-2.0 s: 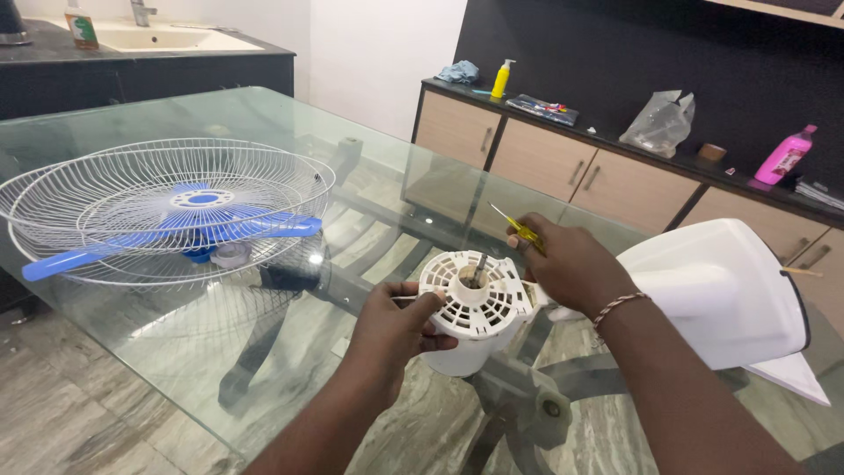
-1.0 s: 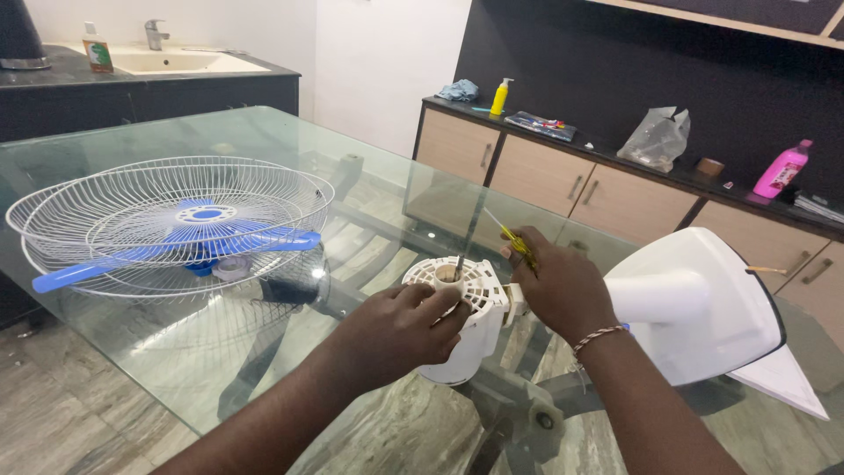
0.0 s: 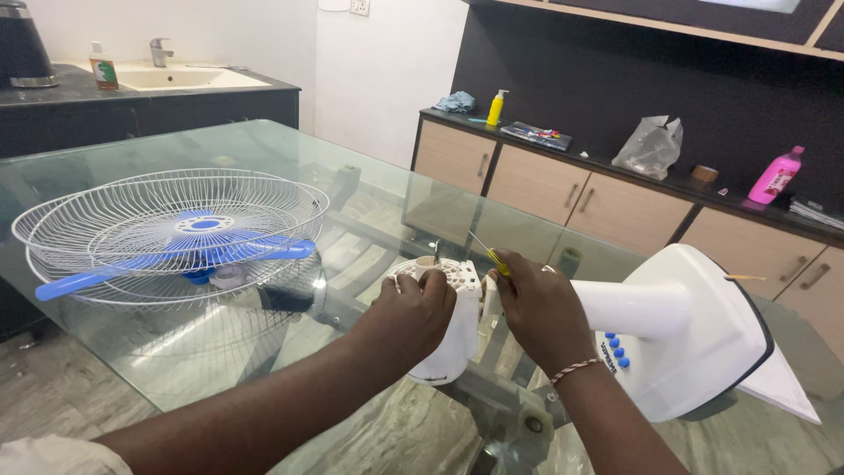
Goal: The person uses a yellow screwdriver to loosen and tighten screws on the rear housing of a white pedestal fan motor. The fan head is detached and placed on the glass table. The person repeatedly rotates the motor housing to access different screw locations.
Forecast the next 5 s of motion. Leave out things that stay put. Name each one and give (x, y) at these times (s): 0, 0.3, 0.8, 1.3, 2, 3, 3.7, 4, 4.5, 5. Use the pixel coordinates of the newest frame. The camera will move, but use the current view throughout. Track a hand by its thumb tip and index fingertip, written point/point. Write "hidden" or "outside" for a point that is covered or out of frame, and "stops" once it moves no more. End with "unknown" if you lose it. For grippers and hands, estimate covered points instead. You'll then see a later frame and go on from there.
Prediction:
yellow screwdriver: (494, 257) (497, 260) (499, 263) (499, 263) (523, 254) (523, 256) (507, 250) (503, 246) (525, 245) (521, 252)
left hand: (422, 316)/(425, 288) (424, 341)/(427, 311) (464, 334)/(438, 308) (462, 324)/(431, 315) (464, 322)/(431, 312) (464, 323)/(429, 311) (463, 324)/(430, 314) (460, 325)/(436, 314) (458, 330)/(433, 315) (457, 335)/(436, 322)
right hand: (492, 275)/(497, 253) (496, 277)/(499, 256) (498, 279)/(503, 261) (495, 280)/(500, 257) (499, 286)/(506, 233) (497, 268)/(490, 271) (486, 269)/(484, 273) (483, 262)/(477, 271) (504, 249)/(494, 264) (505, 249)/(489, 263)

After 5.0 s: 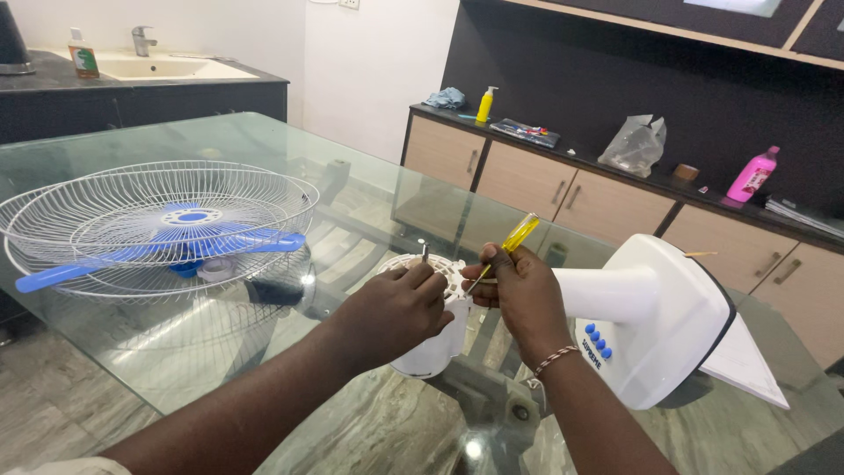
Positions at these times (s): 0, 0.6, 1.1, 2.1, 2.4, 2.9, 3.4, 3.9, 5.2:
yellow screwdriver: (509, 245) (497, 242) (496, 248) (517, 223) (511, 224) (515, 223) (510, 260) (492, 359) (487, 380)
white fan body with motor and base: (578, 293) (574, 291) (572, 288) (589, 288) (590, 297) (595, 315) (595, 319) (573, 312) (571, 313)
left hand: (446, 325)/(426, 313) (448, 325)/(428, 312) (445, 346)/(451, 291) (452, 309)/(434, 288) (432, 295)/(432, 280) (438, 299)/(432, 284) (421, 324)/(422, 288) (428, 318)/(424, 287) (445, 325)/(426, 287)
right hand: (494, 242)/(478, 256) (477, 251)/(471, 262) (480, 256)/(473, 264) (490, 225)/(486, 242) (488, 231)/(491, 250) (492, 232)/(489, 253) (485, 272)/(485, 272) (472, 352)/(480, 326) (463, 365)/(459, 341)

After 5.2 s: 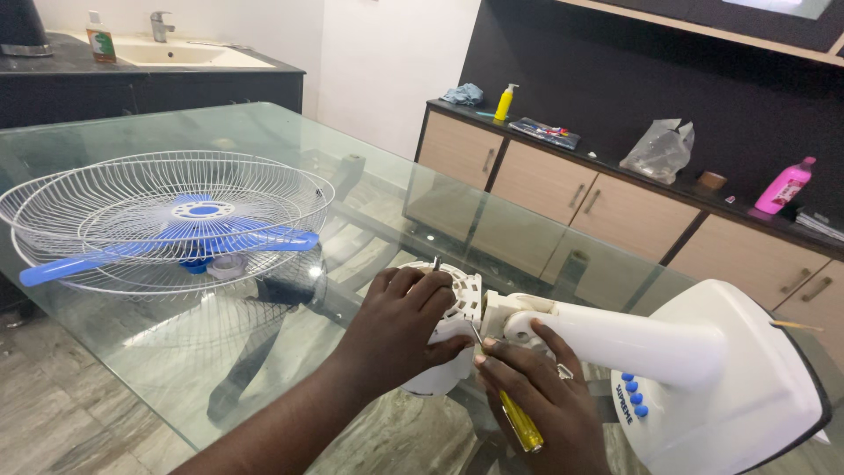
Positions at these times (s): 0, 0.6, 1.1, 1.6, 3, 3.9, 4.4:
yellow screwdriver: (510, 406) (467, 380) (474, 370) (474, 358) (478, 335) (480, 332) (476, 327)
white fan body with motor and base: (607, 339) (609, 330) (604, 333) (605, 327) (598, 317) (596, 312) (594, 336)
left hand: (466, 343)/(447, 302) (450, 328)/(444, 297) (460, 319)/(481, 289) (460, 293)/(479, 285) (461, 308)/(482, 278) (454, 313)/(481, 276) (446, 302)/(461, 276)
right hand: (484, 387)/(482, 363) (454, 409)/(464, 356) (472, 379)/(477, 351) (476, 370)/(478, 348) (465, 339)/(491, 347) (469, 332)/(492, 337) (465, 333)/(500, 334)

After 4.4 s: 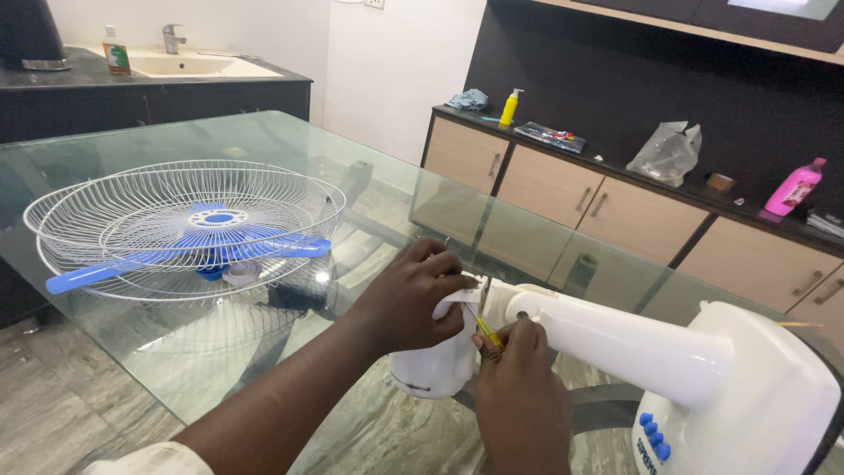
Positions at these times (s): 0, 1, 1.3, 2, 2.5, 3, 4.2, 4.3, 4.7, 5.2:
yellow screwdriver: (487, 332) (471, 355) (478, 349) (482, 350) (475, 385) (507, 375) (491, 328) (492, 329) (497, 340) (501, 348)
white fan body with motor and base: (604, 340) (611, 352) (614, 354) (614, 356) (615, 357) (623, 368) (630, 407) (631, 407) (644, 413) (639, 409)
left hand: (457, 308)/(471, 283) (452, 318)/(433, 311) (441, 317)/(433, 308) (468, 313)/(448, 294) (464, 316)/(457, 294) (456, 314)/(452, 298) (424, 345)/(424, 307) (424, 343)/(420, 299) (379, 257)/(382, 289) (425, 280)/(409, 304)
right hand: (476, 339)/(510, 340) (458, 353)/(481, 367) (464, 347)/(482, 360) (467, 351)/(492, 362) (463, 386)/(485, 375) (503, 361)/(518, 349) (495, 336)/(496, 321) (496, 336)/(497, 319) (499, 341)/(504, 328) (500, 343)/(506, 327)

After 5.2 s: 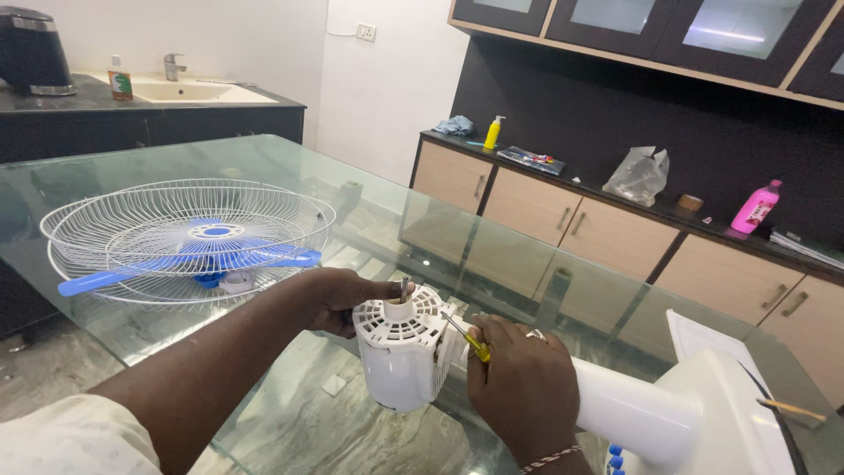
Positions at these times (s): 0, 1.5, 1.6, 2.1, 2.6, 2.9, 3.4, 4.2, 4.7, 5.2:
yellow screwdriver: (476, 346) (526, 365) (527, 365) (530, 361) (525, 356) (525, 355) (522, 350) (517, 342) (518, 344) (515, 369)
white fan body with motor and base: (599, 400) (594, 376) (594, 375) (595, 372) (598, 368) (596, 369) (597, 364) (596, 361) (592, 363) (592, 380)
left hand: (409, 287)/(394, 310) (363, 330)/(370, 340) (364, 330)/(372, 344) (378, 330)/(380, 345) (382, 325)/(383, 337) (382, 327)/(382, 342) (387, 318)/(386, 335) (397, 324)/(390, 333) (397, 327)/(392, 340) (401, 347)/(388, 355)
right hand: (475, 341)/(480, 327) (510, 349)/(503, 332) (510, 347)/(504, 333) (514, 349)/(507, 331) (514, 349)/(506, 329) (512, 344)/(502, 329) (510, 342)/(503, 328) (506, 334)/(498, 321) (507, 338)/(499, 323) (500, 347)/(496, 332)

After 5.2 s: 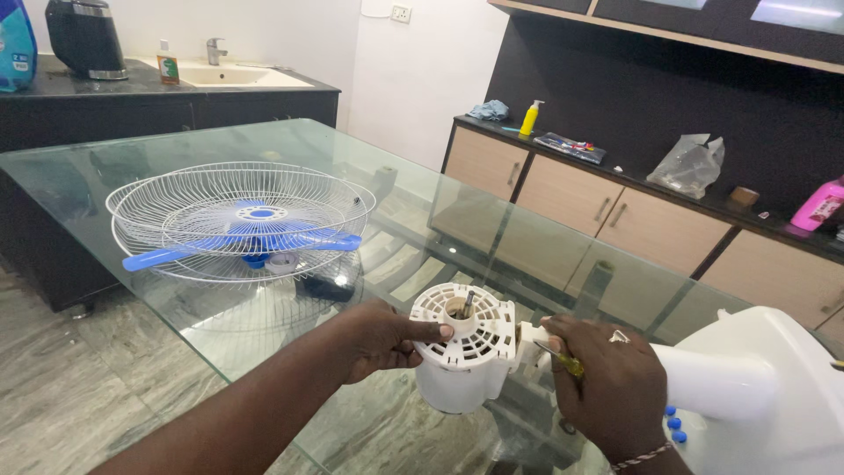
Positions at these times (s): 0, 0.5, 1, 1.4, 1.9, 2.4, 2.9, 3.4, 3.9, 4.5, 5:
yellow screwdriver: (567, 362) (552, 439) (543, 461) (549, 455) (533, 385) (477, 336) (471, 333) (490, 347) (511, 290) (517, 297) (520, 296)
white fan body with motor and base: (651, 379) (663, 425) (646, 428) (646, 421) (638, 421) (627, 414) (624, 405) (632, 408) (642, 417) (632, 418) (630, 416)
left hand: (446, 333)/(430, 339) (430, 383)/(425, 342) (434, 384)/(421, 350) (435, 387)/(420, 359) (461, 405)/(428, 345) (462, 387)/(435, 337) (465, 395)/(434, 345) (469, 410)/(437, 353) (425, 319)/(421, 316) (438, 297)/(433, 321) (437, 313)/(435, 307)
right hand: (552, 339)/(547, 323) (548, 399)/(547, 373) (545, 433)/(539, 394) (532, 443)/(544, 396) (508, 383)/(519, 366) (461, 373)/(481, 337) (462, 376)/(479, 343) (465, 385)/(490, 350) (485, 293)/(496, 302) (491, 289)/(483, 307) (494, 288)/(484, 305)

